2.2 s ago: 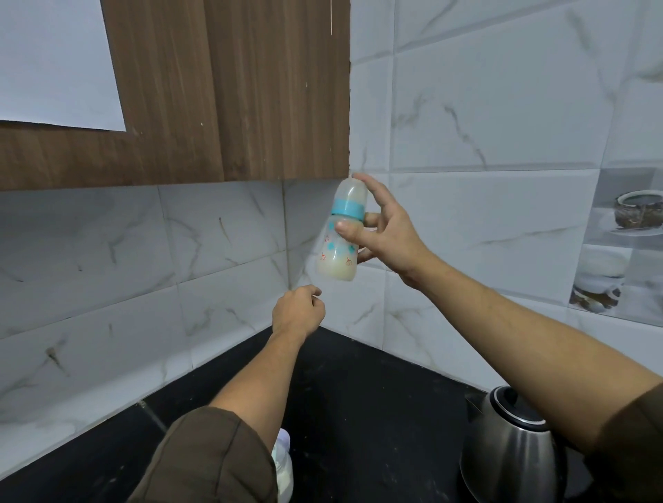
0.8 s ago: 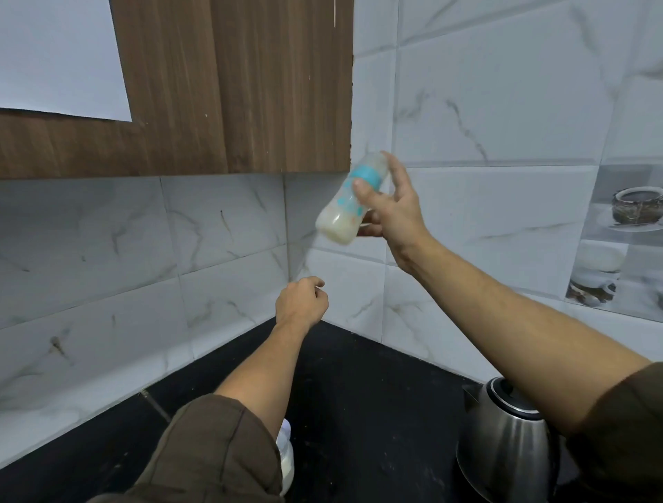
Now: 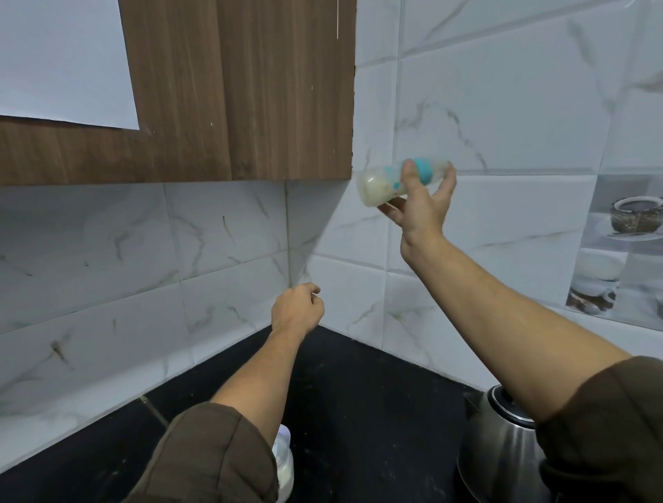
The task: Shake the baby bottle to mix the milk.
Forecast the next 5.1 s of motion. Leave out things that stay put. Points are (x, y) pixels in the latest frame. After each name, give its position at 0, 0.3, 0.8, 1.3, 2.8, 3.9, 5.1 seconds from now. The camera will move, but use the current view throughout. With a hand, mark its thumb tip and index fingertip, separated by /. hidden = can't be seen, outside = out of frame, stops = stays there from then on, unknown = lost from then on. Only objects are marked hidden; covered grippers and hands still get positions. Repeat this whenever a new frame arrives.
baby bottle with blue collar: (400, 180) (369, 196) (376, 199) (369, 206) (388, 190) (352, 208) (374, 193)
right hand: (395, 170)/(428, 163) (371, 185)/(404, 157) (384, 182)/(415, 167) (378, 186)/(388, 179) (390, 175)/(392, 182) (356, 192)/(376, 163) (381, 175)/(409, 170)

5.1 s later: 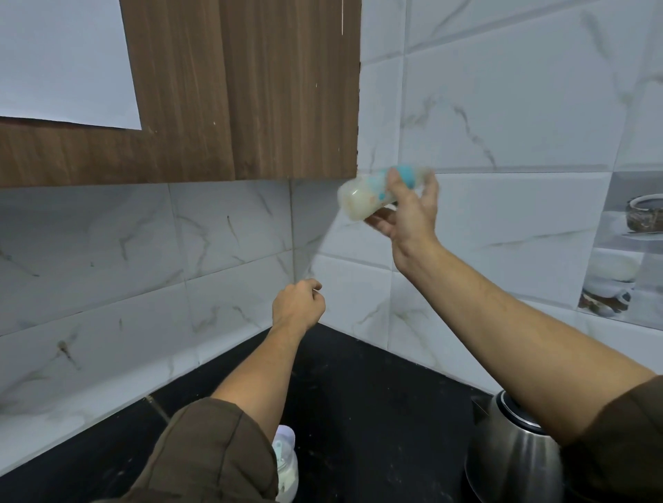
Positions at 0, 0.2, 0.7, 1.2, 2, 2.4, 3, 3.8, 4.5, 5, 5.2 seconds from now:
baby bottle with blue collar: (380, 192) (355, 202) (369, 205) (390, 188) (360, 203) (356, 209) (375, 193) (367, 202) (414, 176) (407, 182) (361, 200)
right hand: (387, 174)/(416, 168) (360, 187)/(390, 162) (384, 184)/(413, 172) (399, 173)/(432, 168) (369, 184)/(393, 165) (363, 191)/(385, 168) (386, 175)/(411, 163) (376, 183)/(395, 163) (416, 163)/(441, 171) (415, 167)/(429, 175) (369, 178)/(387, 161)

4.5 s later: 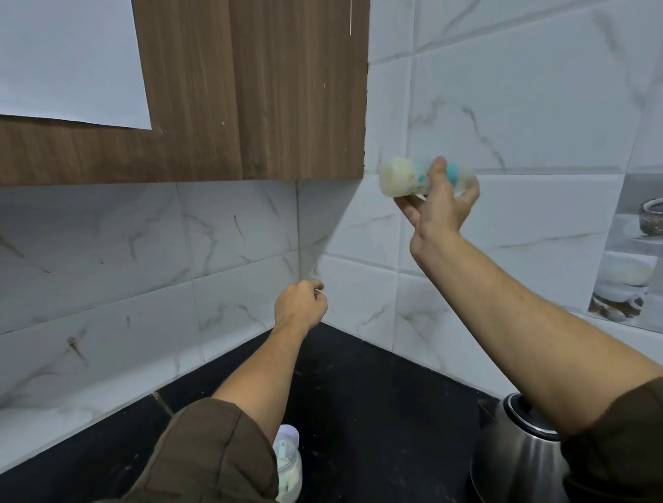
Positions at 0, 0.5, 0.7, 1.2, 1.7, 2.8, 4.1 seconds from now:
baby bottle with blue collar: (422, 177) (414, 183) (368, 201) (371, 202) (388, 186) (392, 193) (371, 210)
right hand: (424, 164)/(449, 172) (423, 168)/(437, 176) (377, 178)/(395, 162) (388, 176)/(414, 159) (397, 168)/(430, 153) (405, 177)/(394, 189) (378, 190)/(402, 172)

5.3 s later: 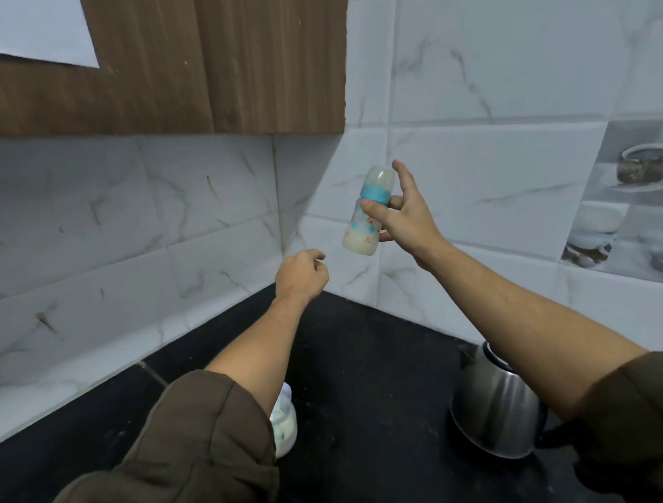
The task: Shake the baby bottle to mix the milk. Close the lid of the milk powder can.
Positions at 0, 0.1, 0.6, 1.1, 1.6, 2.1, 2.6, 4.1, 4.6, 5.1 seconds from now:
baby bottle with blue collar: (370, 211) (372, 226) (406, 324) (409, 386) (407, 417) (397, 417) stops
round lilac jar lid: (285, 391) (285, 391) (285, 391) (285, 391) (285, 391) (285, 391) (285, 391) (264, 344) (265, 379) (263, 408)
left hand: (315, 264)/(320, 255) (326, 270)/(331, 260) (394, 343)/(398, 322) (411, 405)/(405, 385) (409, 437)/(401, 414) (394, 419)/(380, 371) (277, 333)/(269, 315) (242, 348)/(246, 339) (239, 400)/(243, 372) (284, 440)/(258, 404)
right hand: (363, 205)/(393, 167) (363, 221)/(389, 192) (396, 314)/(420, 296) (396, 387)/(417, 365) (392, 419)/(414, 396) (390, 384)/(420, 348) (298, 340)/(302, 331) (254, 352)/(272, 333) (260, 393)/(280, 386) (261, 425)/(280, 412)

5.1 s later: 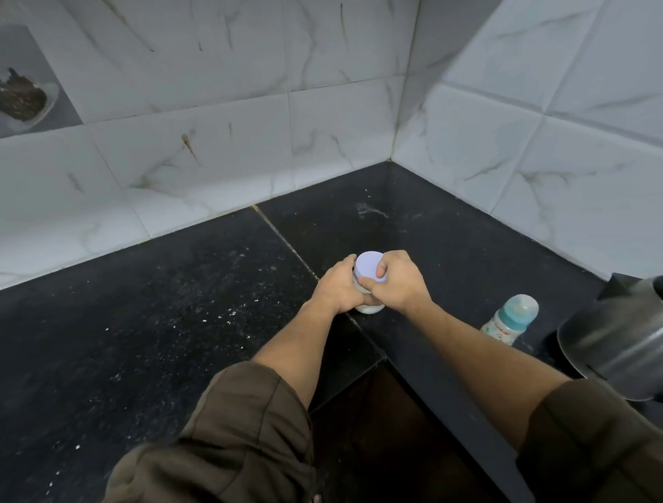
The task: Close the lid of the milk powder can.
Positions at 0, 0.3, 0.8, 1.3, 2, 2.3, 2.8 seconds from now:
glass jar of milk powder: (369, 296) (368, 295) (371, 291) (370, 291) (371, 290) (409, 273) (501, 278)
round lilac jar lid: (371, 267) (370, 267) (372, 267) (370, 264) (372, 261) (413, 245) (512, 253)
left hand: (380, 300)/(358, 265) (375, 296)/(360, 265) (380, 297)/(363, 266) (382, 296)/(361, 266) (383, 295)/(364, 266) (412, 282)/(404, 251) (458, 260)/(464, 226)
right hand: (362, 282)/(382, 276) (358, 279)/(378, 247) (373, 265)/(393, 271) (362, 274)/(376, 235) (364, 275)/(379, 263) (401, 258)/(420, 249) (496, 261)/(522, 258)

